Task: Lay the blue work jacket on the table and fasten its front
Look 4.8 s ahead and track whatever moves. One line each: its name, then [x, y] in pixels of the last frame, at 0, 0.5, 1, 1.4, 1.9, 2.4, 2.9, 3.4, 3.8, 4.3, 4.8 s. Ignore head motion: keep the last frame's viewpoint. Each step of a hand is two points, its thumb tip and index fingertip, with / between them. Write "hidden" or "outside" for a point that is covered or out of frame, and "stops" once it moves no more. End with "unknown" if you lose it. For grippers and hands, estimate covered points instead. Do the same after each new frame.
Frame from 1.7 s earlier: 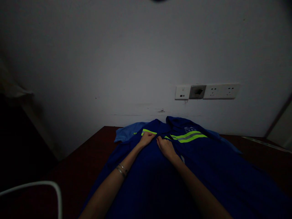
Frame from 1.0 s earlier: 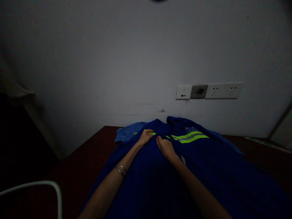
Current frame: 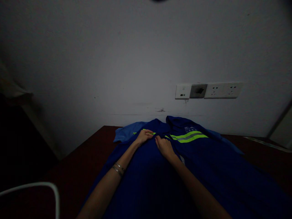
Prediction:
left hand: [153, 138]/[154, 134] [153, 138]/[154, 134] [153, 138]/[155, 135] [153, 138]/[154, 138] stops
right hand: [156, 139]/[157, 140] [156, 140]/[157, 140] [156, 139]/[157, 140] [156, 139]/[157, 140] [156, 139]/[158, 140] [158, 137]/[156, 134] [160, 138]/[157, 139] [160, 139]/[158, 141] [161, 141]/[159, 142] [161, 141]/[159, 142] [157, 137]/[156, 138]

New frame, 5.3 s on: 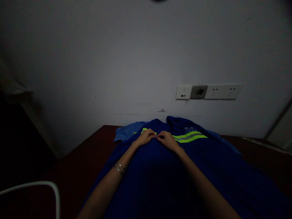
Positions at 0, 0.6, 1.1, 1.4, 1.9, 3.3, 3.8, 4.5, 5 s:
blue work jacket with reflective stripes: [164, 169] [164, 169] [164, 169] [165, 169] [165, 169] [176, 177] [182, 176] stops
left hand: [155, 136]/[156, 137] [155, 137]/[156, 138] [155, 137]/[156, 138] [156, 135]/[156, 136] [156, 138]/[156, 136] [169, 139]/[170, 137] [203, 147]/[201, 142] [201, 144]/[202, 144] [195, 134]/[196, 135]
right hand: [158, 137]/[157, 138] [158, 137]/[157, 138] [158, 137]/[157, 137] [159, 137]/[156, 137] [159, 137]/[156, 136] [216, 130]/[211, 128] [220, 136]/[214, 134] [220, 137]/[214, 134] [213, 144]/[208, 141]

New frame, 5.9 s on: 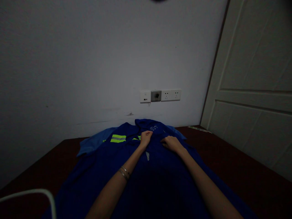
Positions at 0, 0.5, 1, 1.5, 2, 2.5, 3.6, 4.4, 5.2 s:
left hand: [152, 132]/[154, 133] [153, 134]/[154, 134] [153, 134]/[154, 135] [153, 135]/[154, 135] [153, 133]/[154, 133] [156, 135]/[156, 134] [155, 134]/[156, 134] [157, 134]/[157, 134] [158, 133]/[159, 135]
right hand: [164, 144]/[160, 142] [164, 145]/[162, 145] [164, 146]/[163, 146] [164, 145]/[163, 145] [161, 140]/[160, 141] [160, 136]/[160, 136] [161, 140]/[160, 140] [161, 135]/[160, 135] [161, 136]/[159, 131]

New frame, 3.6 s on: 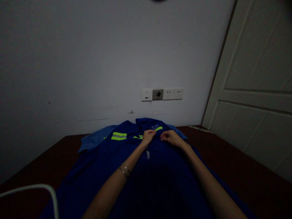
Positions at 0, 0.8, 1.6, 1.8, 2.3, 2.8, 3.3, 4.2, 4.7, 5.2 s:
right hand: [162, 139]/[160, 139] [162, 134]/[161, 134] [162, 135]/[160, 130] [162, 135]/[160, 131] [162, 135]/[160, 131] [162, 135]/[161, 133] [162, 135]/[160, 132] [163, 135]/[161, 135] stops

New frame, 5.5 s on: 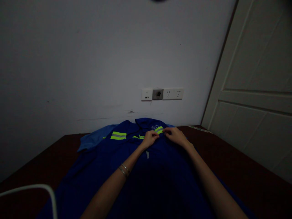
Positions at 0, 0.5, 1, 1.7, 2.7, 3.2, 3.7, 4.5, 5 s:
right hand: [166, 134]/[162, 132] [161, 139]/[160, 137] [163, 138]/[162, 138] [162, 138]/[161, 138] [162, 136]/[160, 136] [162, 134]/[161, 134] [161, 136]/[161, 136] stops

